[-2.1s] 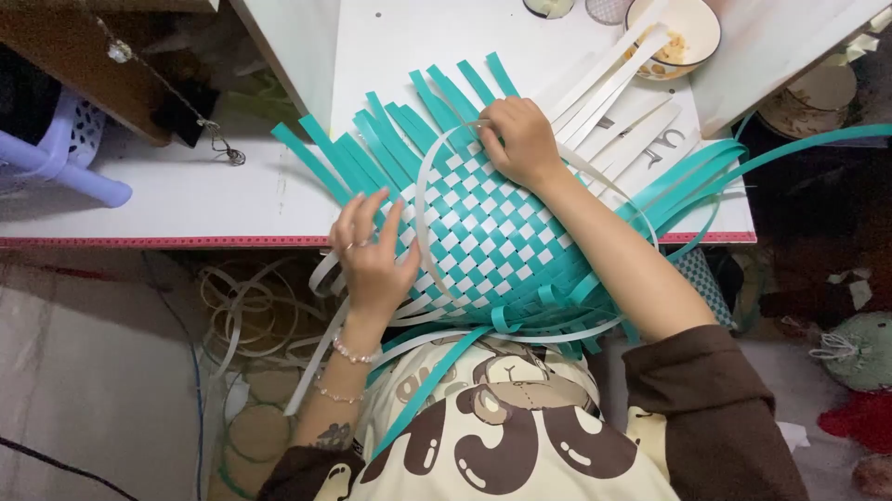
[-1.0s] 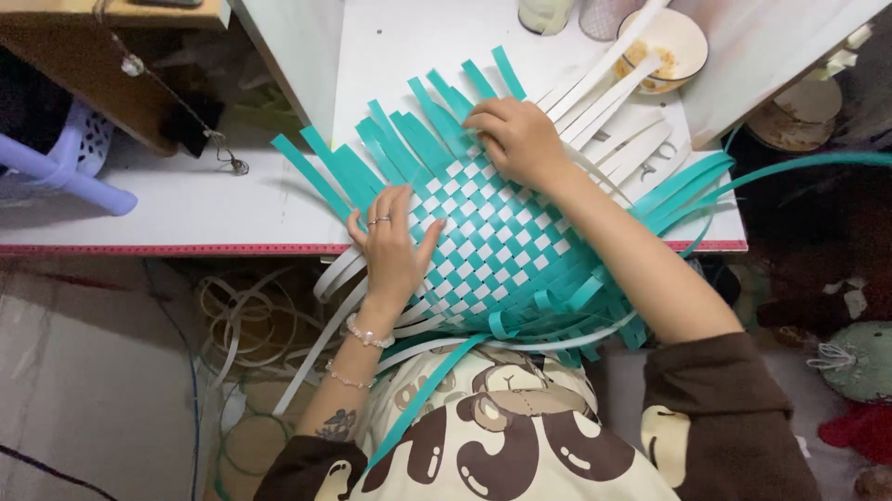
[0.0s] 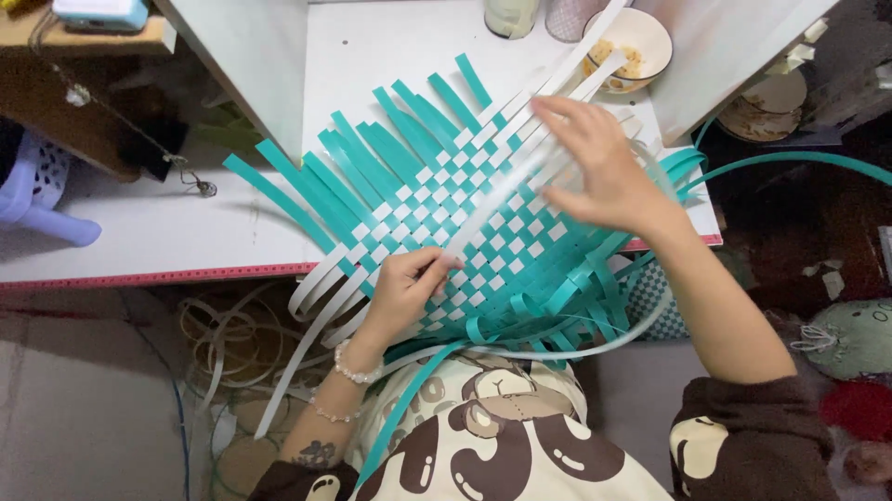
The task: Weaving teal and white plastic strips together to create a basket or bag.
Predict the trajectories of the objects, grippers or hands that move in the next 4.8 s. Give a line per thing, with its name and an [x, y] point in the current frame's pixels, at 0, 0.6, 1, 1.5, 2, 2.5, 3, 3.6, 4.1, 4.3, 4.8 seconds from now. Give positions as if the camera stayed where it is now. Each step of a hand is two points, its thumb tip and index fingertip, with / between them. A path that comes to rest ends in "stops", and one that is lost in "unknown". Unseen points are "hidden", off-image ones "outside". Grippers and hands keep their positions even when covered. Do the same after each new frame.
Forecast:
long white plastic strip: [652, 167] [701, 202] [686, 199] [683, 200] [685, 209] [686, 210] [686, 207] [702, 227] [679, 165] [707, 155] [690, 166]
left hand: [452, 256]/[464, 273] [471, 259]/[456, 269] [471, 259]/[454, 264] [467, 257]/[452, 263] [472, 256]/[455, 264] [468, 257]/[451, 262] [468, 255]/[448, 264] [471, 257]/[454, 272] [434, 195]/[447, 203] [448, 159]/[450, 148] [450, 146]/[449, 131]
right hand: [543, 190]/[526, 113] [492, 103]/[487, 90] [484, 95]/[478, 81] [480, 106]/[477, 86] [530, 174]/[533, 180] [520, 175]/[531, 184] [515, 177]/[533, 182] [504, 167]/[501, 151] [496, 138]/[495, 128] [538, 74]/[522, 73] [486, 99]/[471, 97]

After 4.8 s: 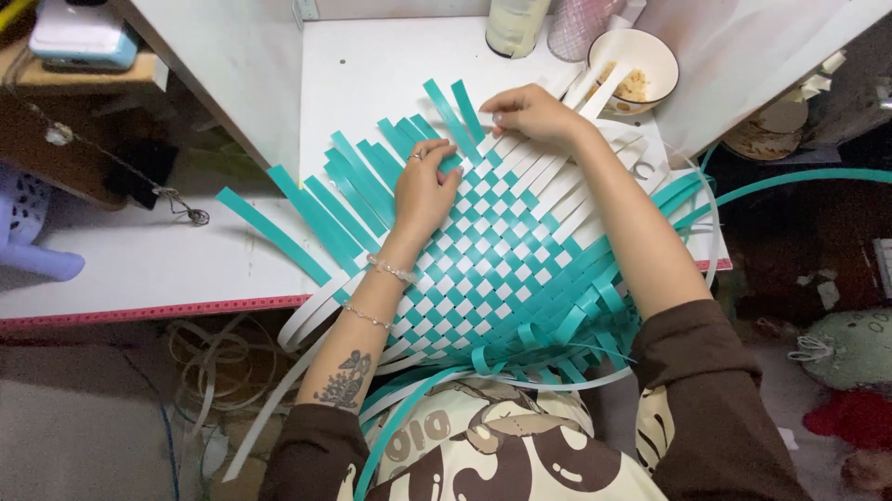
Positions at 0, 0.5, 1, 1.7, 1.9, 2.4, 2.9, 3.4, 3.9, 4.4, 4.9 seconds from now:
long white plastic strip: [704, 188] [689, 182] [687, 199] [690, 192] [692, 189] [692, 177] [694, 169] [696, 177] [688, 167] [698, 177] [695, 180]
left hand: [458, 167]/[457, 150] [464, 165]/[451, 146] [471, 161]/[457, 131] [478, 165]/[462, 125] [477, 165]/[465, 129] [470, 156]/[451, 128] [446, 145]/[454, 152] [441, 138]/[448, 140] [440, 152]/[438, 142] [445, 150]/[422, 128] [444, 141]/[440, 134]
right hand: [495, 118]/[479, 115] [487, 103]/[478, 106] [471, 105]/[457, 96] [484, 99]/[470, 81] [487, 93]/[472, 81] [481, 108]/[462, 108] [486, 118]/[464, 91] [459, 138]/[453, 121] [466, 112]/[462, 122] [458, 118]/[461, 127] [459, 124]/[464, 127]

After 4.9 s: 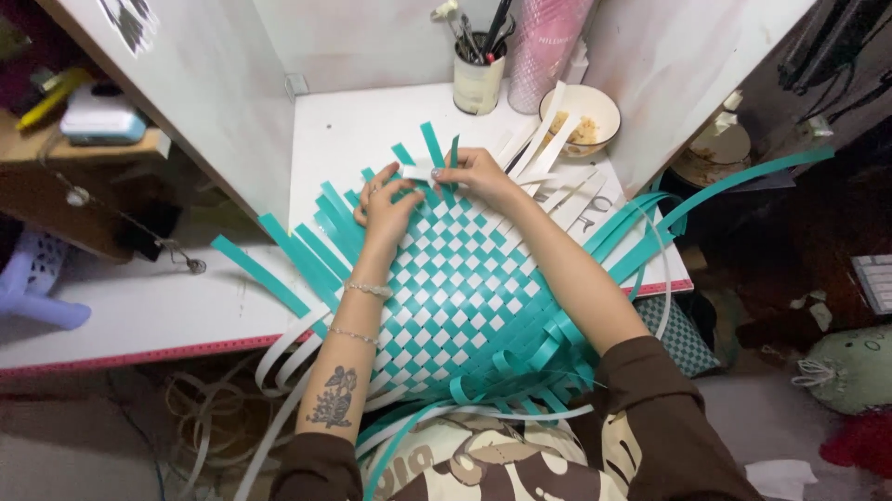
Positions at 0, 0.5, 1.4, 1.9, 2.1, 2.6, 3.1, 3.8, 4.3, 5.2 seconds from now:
teal and white woven basket: [453, 292] [453, 286] [450, 287] [450, 288] [448, 288] [446, 290] [443, 289] [443, 291] [441, 295] [435, 300]
long white plastic strip: [644, 213] [634, 203] [626, 203] [614, 194] [609, 166] [610, 168] [613, 168] [620, 172] [623, 174] [615, 172]
left hand: [420, 192]/[417, 185] [424, 197]/[422, 192] [410, 178]/[408, 177] [415, 193]/[409, 204] [417, 193]/[412, 203] [400, 185]/[396, 176] [383, 170]/[367, 201] [392, 194]/[385, 187] [392, 197]/[386, 192] [386, 193]/[372, 186]
right hand: [426, 176]/[431, 178] [426, 167]/[432, 171] [425, 189]/[431, 177] [419, 190]/[414, 177] [416, 194]/[418, 190] [414, 198]/[416, 189] [406, 188]/[419, 190] [404, 189]/[413, 172] [396, 204]/[404, 187] [400, 203]/[403, 198]

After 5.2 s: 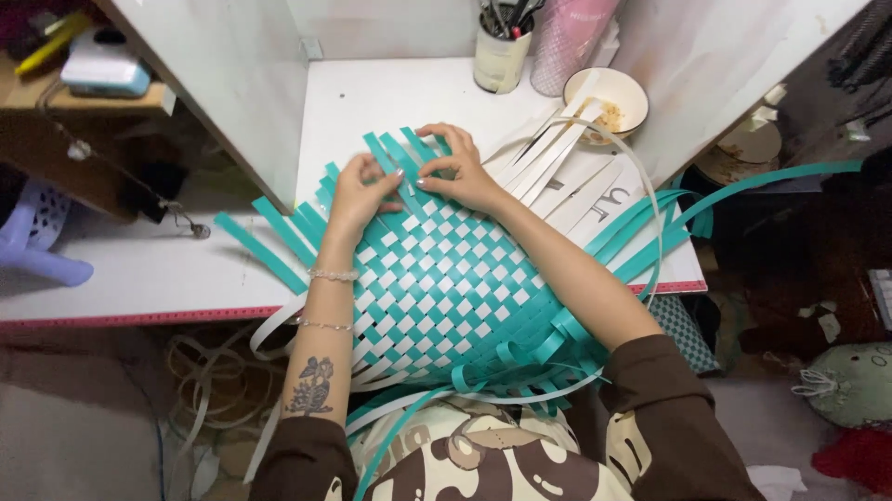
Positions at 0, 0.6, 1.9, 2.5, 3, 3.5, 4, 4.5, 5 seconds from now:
long white plastic strip: [641, 167] [633, 162] [615, 166] [614, 165] [608, 165] [607, 168] [607, 180] [592, 195] [594, 184]
left hand: [400, 172]/[386, 164] [408, 191]/[408, 189] [389, 205]/[391, 206] [386, 209]/[390, 199] [374, 220]/[380, 181] [388, 208]/[369, 183] [373, 200]/[371, 199] [365, 210]/[359, 212] [362, 208]/[357, 209]
right hand: [414, 184]/[417, 179] [415, 184]/[417, 179] [395, 207]/[395, 189] [399, 197]/[402, 192] [404, 198]/[403, 199] [401, 199]/[399, 199] [395, 203]/[381, 174] [386, 211]/[367, 182] [383, 217]/[366, 197]

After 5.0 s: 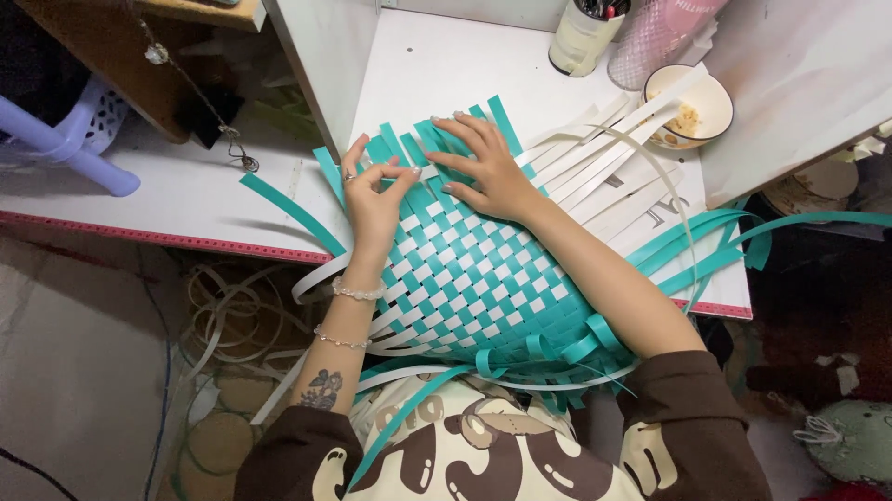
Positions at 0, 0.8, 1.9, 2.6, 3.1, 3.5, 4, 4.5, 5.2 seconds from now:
long white plastic strip: [669, 188] [682, 182] [669, 182] [671, 169] [665, 166] [665, 169] [672, 172] [664, 169] [641, 169]
left hand: [418, 171]/[412, 170] [417, 170]/[355, 140] [423, 168]/[418, 122] [445, 170]/[423, 162] [453, 184]/[428, 115] [446, 184]/[430, 146] [437, 164]/[414, 121] [422, 168]/[421, 169] [425, 186]/[417, 198]
right hand: [437, 184]/[423, 159] [452, 163]/[447, 127] [459, 151]/[447, 114] [440, 153]/[446, 167] [446, 153]/[449, 163] [445, 151]/[449, 158] [452, 138]/[454, 148] [440, 158]/[444, 166] [435, 165]/[432, 145]

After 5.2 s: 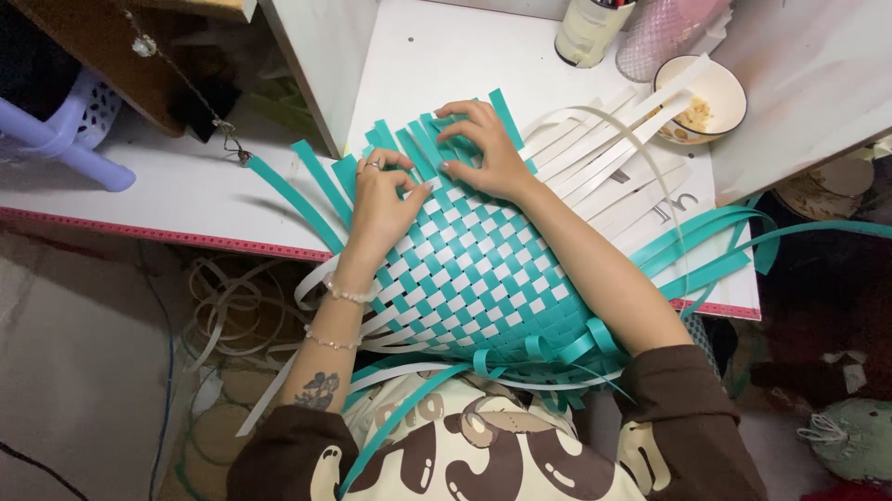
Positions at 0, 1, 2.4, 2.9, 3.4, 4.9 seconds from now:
long white plastic strip: [652, 167] [650, 166] [662, 177] [647, 172] [611, 212] [590, 167]
left hand: [427, 184]/[419, 196] [397, 171]/[372, 159] [403, 190]/[378, 158] [410, 188]/[403, 193] [351, 203]/[348, 219] [361, 211]/[365, 208]
right hand: [438, 162]/[435, 141] [424, 167]/[431, 177] [426, 170]/[426, 176] [433, 155]/[414, 151] [424, 173]/[418, 119] [405, 189]/[409, 195]

